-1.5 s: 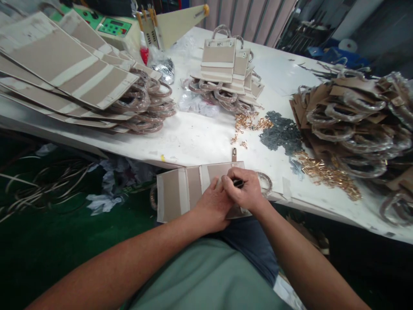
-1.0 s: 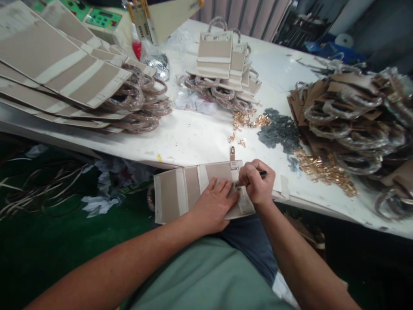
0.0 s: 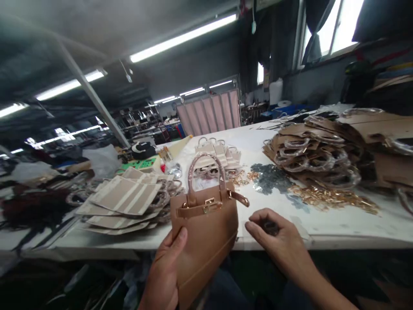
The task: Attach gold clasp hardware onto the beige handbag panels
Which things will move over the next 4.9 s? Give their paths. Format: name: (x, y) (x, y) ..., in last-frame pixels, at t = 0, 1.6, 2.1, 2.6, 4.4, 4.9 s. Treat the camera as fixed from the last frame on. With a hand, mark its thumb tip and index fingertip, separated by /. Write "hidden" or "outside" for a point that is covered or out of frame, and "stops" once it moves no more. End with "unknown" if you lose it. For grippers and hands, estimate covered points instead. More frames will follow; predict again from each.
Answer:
beige and brown handbag panel with handles: (204, 250) (227, 239) (245, 250) (270, 265) hidden hidden
dark-handled hand tool: (270, 227) hidden hidden (269, 207) hidden hidden
left hand: (188, 228)/(190, 215) (195, 209)/(209, 204) unknown

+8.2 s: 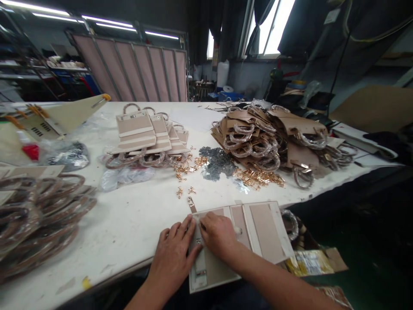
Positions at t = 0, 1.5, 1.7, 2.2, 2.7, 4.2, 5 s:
beige and brown handbag panel with handles: (242, 241) (238, 252) (238, 253) (239, 252) (238, 248) (242, 241) (241, 242)
dark-handled hand tool: hidden (206, 217) (206, 216) (208, 217) (207, 221) (206, 221) (225, 215)
left hand: (196, 243)/(196, 222) (198, 247)/(194, 226) (196, 245)/(194, 225) (197, 245)/(194, 225) (194, 231)/(196, 225) (196, 226)/(194, 224) (197, 224)/(196, 223)
right hand: (202, 225)/(202, 229) (201, 225)/(198, 227) (202, 225)/(199, 226) (203, 225)/(202, 227) (204, 226)/(201, 226) (202, 227)/(200, 227) (220, 200)/(224, 212)

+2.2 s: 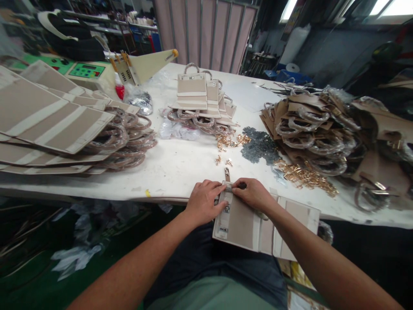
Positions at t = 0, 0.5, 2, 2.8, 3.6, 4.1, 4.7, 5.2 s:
dark-handled hand tool: (241, 185) (239, 188) (237, 189) (267, 187) (247, 169) (251, 171) (235, 170) (236, 172)
left hand: (226, 202)/(226, 187) (226, 191)/(228, 188) (228, 188)/(226, 186) (228, 187)/(228, 186) (227, 187)/(228, 185) (227, 188)/(228, 185) (228, 188)/(226, 189) (226, 184)/(223, 189)
right hand: (235, 190)/(233, 191) (235, 191)/(232, 191) (233, 192)/(230, 191) (268, 172)/(266, 185) (245, 154)/(248, 159) (243, 158)/(249, 171) (222, 166)/(228, 178) (231, 163)/(237, 175)

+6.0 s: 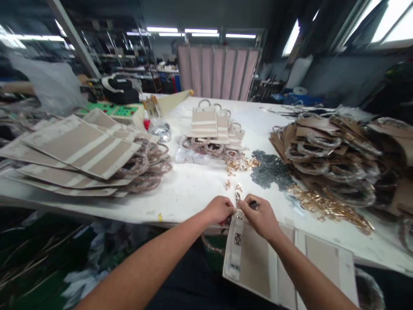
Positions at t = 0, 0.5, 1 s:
beige and brown handbag panel with handles: (285, 267) (258, 258) (246, 223)
dark-handled hand tool: (253, 205) (282, 240) (305, 212)
left hand: (234, 211)/(232, 214) (238, 233)/(241, 226) (224, 238)/(203, 203)
right hand: (239, 200)/(246, 213) (274, 244)/(278, 243) (283, 187)/(277, 188)

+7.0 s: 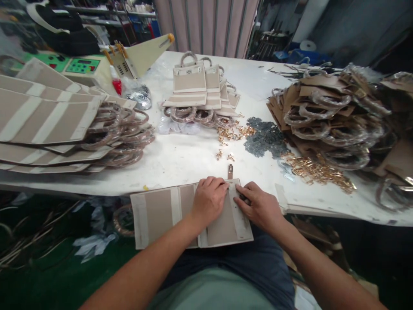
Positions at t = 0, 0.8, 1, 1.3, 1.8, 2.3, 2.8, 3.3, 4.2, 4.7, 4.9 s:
beige and brown handbag panel with handles: (188, 215) (185, 215) (185, 214) (183, 213) (183, 209) (182, 213) (185, 217) stops
dark-handled hand tool: (245, 200) (241, 196) (238, 195) (244, 189) (284, 157) (291, 158) (241, 178) stops
right hand: (238, 198)/(236, 188) (235, 195)/(233, 184) (234, 194)/(233, 183) (240, 188)/(240, 183) (277, 157)/(280, 157) (284, 157)/(282, 160) (231, 179)/(231, 187) (235, 180)/(234, 186) (237, 181)/(238, 188) (238, 184)/(240, 191) (238, 184)/(240, 191)

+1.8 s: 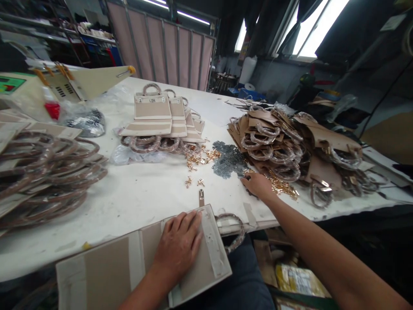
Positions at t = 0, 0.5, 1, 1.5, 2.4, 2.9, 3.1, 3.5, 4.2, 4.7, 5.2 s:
beige and brown handbag panel with handles: (147, 267) (147, 274) (151, 279) (149, 278) (151, 277) (151, 278) (150, 278) (152, 277) (147, 270) (145, 262) (144, 257)
dark-handled hand tool: (248, 178) (254, 179) (214, 208) (217, 208) (219, 209) (216, 209) (216, 208) (217, 209) (250, 188) (249, 174) (254, 180)
left hand: (197, 232)/(202, 215) (198, 233)/(202, 216) (200, 236)/(200, 218) (206, 228)/(201, 217) (202, 223)/(203, 216) (203, 224)/(203, 216) (203, 225)/(203, 215) (203, 225)/(204, 217) (199, 220)/(205, 216) stops
right hand: (243, 179)/(246, 178) (249, 179)/(248, 182) (204, 212)/(205, 220) (208, 213)/(208, 219) (211, 213)/(212, 220) (212, 216)/(214, 223) (212, 216)/(215, 223) (211, 216)/(214, 222) (232, 180)/(232, 180) (244, 174)/(246, 174) (249, 173)/(247, 169)

